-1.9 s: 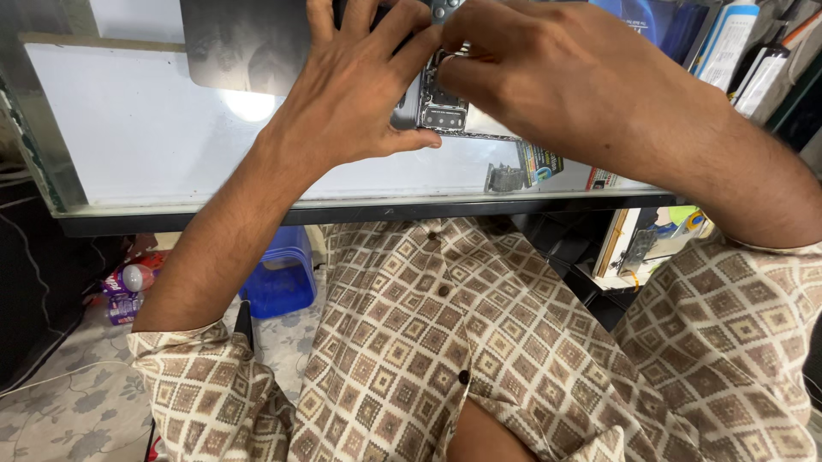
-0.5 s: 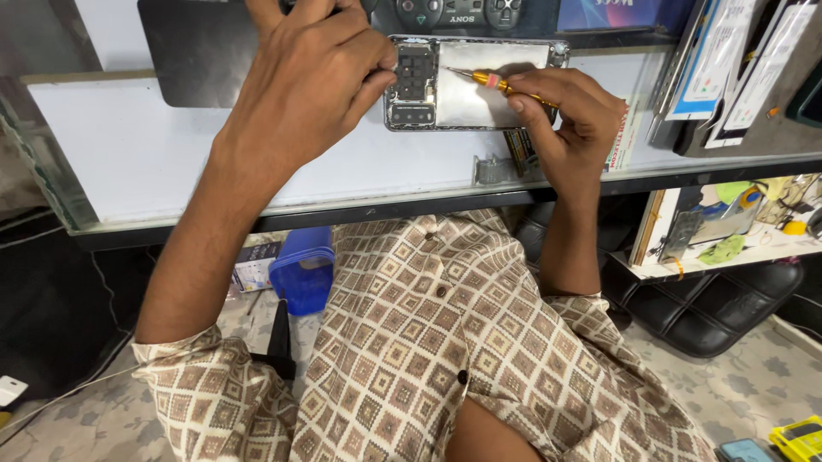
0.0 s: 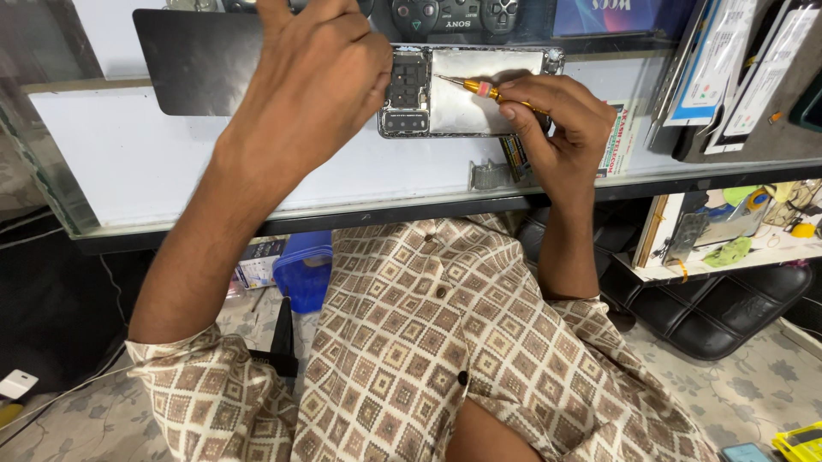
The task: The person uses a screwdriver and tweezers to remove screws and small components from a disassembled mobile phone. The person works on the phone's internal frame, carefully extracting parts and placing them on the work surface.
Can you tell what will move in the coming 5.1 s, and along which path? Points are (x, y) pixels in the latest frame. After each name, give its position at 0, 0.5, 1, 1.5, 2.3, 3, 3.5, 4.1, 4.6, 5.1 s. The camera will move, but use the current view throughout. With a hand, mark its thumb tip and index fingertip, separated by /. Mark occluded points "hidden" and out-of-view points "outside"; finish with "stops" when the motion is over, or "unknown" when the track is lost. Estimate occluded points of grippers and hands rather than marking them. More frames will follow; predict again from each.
gold precision screwdriver: (495, 92) (488, 100) (487, 102) (488, 104) (488, 103) (497, 102) (580, 52) (586, 67) stops
left hand: (373, 73)/(365, 77) (372, 43)/(349, 58) (363, 66)/(363, 68) (370, 68)/(373, 66) (387, 63)/(368, 50) (361, 66)/(358, 70) (361, 71)/(374, 70) (368, 53)/(371, 68) (355, 61)/(359, 73) (362, 61)/(358, 76)
right hand: (502, 103)/(507, 92) (499, 109)/(501, 94) (498, 109)/(498, 97) (498, 109)/(496, 97) (498, 106)/(497, 94) (512, 112)/(512, 103) (604, 68)/(619, 63) (670, 76)/(689, 62) (751, 88)/(757, 72) (758, 76)/(774, 66)

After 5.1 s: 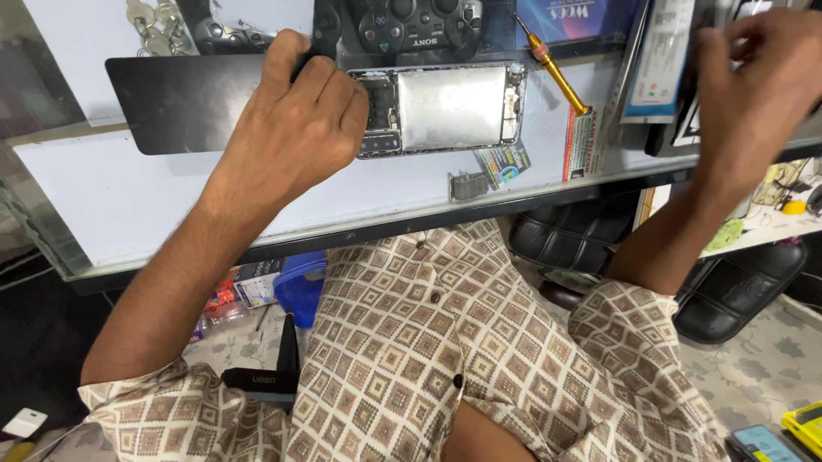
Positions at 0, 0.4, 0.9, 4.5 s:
curved metal tweezers: hidden (741, 71) (480, 56) hidden
left hand: (333, 82)/(330, 96) (373, 128)/(367, 67) (377, 187)/(345, 35) (373, 171)/(348, 94)
right hand: (724, 63)/(737, 52) (811, 74)/(779, 37) (411, 86)/(417, 64) unknown

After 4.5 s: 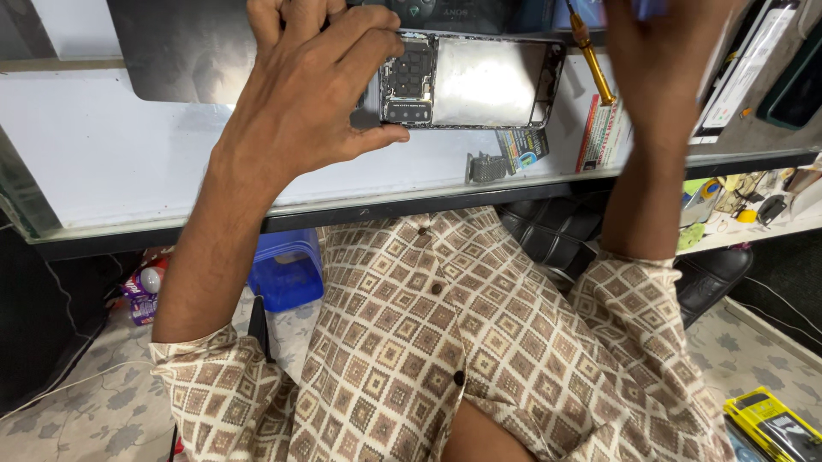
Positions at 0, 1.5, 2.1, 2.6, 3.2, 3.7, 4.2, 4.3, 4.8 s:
gold precision screwdriver: (590, 54) (460, 94) hidden hidden hidden hidden (449, 92) (440, 95) (423, 41)
left hand: (398, 145)/(386, 56) (396, 137)/(379, 63) (401, 127)/(385, 46) (408, 141)/(384, 53) (406, 140)/(387, 32) (408, 146)/(382, 62) (400, 139)/(382, 64) (403, 143)/(380, 53) (375, 85)/(353, 65)

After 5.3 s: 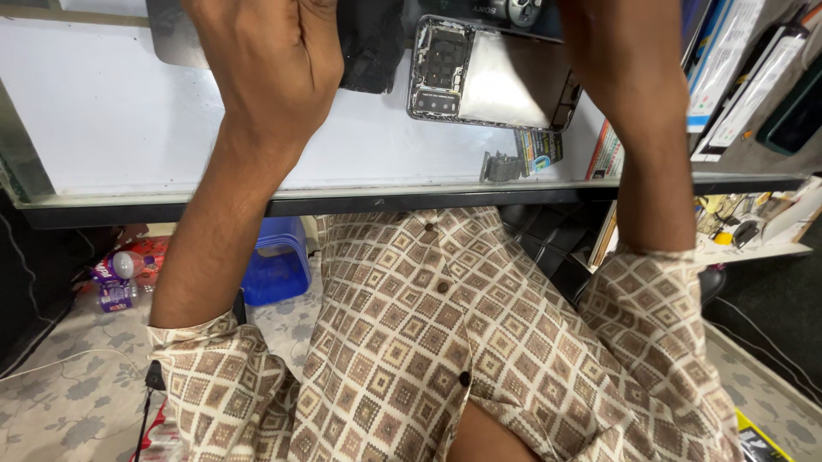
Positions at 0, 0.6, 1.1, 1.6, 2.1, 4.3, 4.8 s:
curved metal tweezers: hidden (515, 49) (529, 70) (531, 68) (529, 66) hidden hidden
left hand: outside/(312, 4) outside/(334, 13) outside/(343, 11) (350, 1)/(344, 14) (351, 0)/(342, 18) outside outside
right hand: outside (483, 67)/(505, 41) (450, 71)/(473, 59) stops

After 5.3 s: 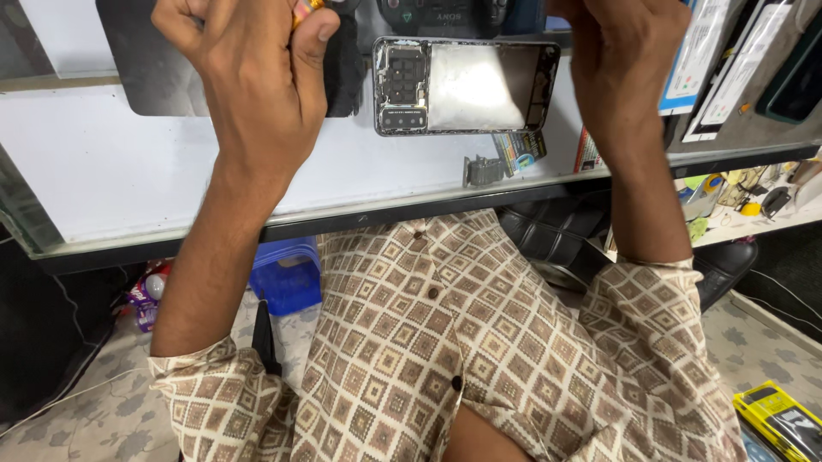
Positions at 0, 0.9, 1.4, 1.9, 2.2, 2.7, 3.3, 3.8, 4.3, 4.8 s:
gold precision screwdriver: (306, 9) (351, 17) (463, 63) (532, 48) (540, 60) (524, 62) (519, 64) stops
small black camera lens cover: (403, 119) (403, 119) (403, 119) (403, 119) (403, 119) hidden hidden hidden (372, 127) (359, 125)
left hand: (321, 30)/(313, 11) (355, 57)/(335, 37) (427, 105)/(389, 87) (353, 59)/(336, 15) (424, 155)/(409, 111) (425, 129)/(402, 101) (419, 116)/(406, 89) (386, 117)/(401, 120) (378, 146)/(371, 118) (365, 136)/(350, 111)

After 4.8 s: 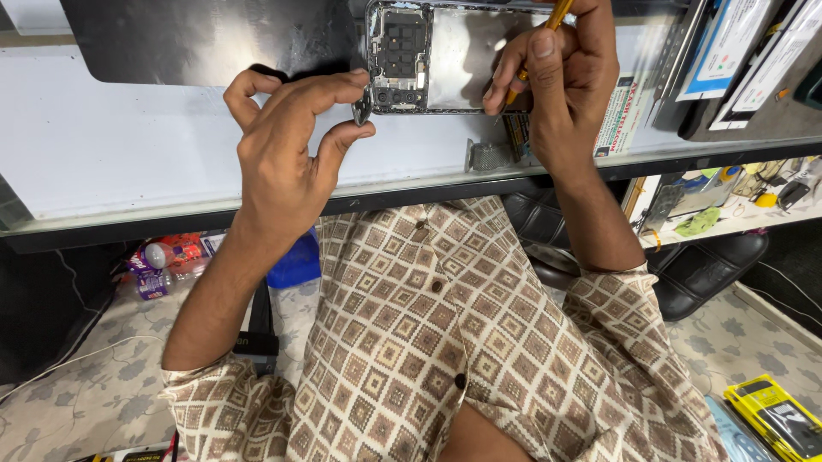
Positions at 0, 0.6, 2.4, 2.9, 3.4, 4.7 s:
gold precision screwdriver: (539, 45) (544, 45) (557, 29) (554, 33) (560, 68) (584, 74)
left hand: (368, 119)/(353, 91) (345, 110)/(340, 86) unknown
right hand: (545, 40)/(540, 8) (551, 40)/outside (551, 39)/(542, 10) (549, 41)/(539, 10) (562, 63)/(553, 29) (565, 70)/(654, 27)

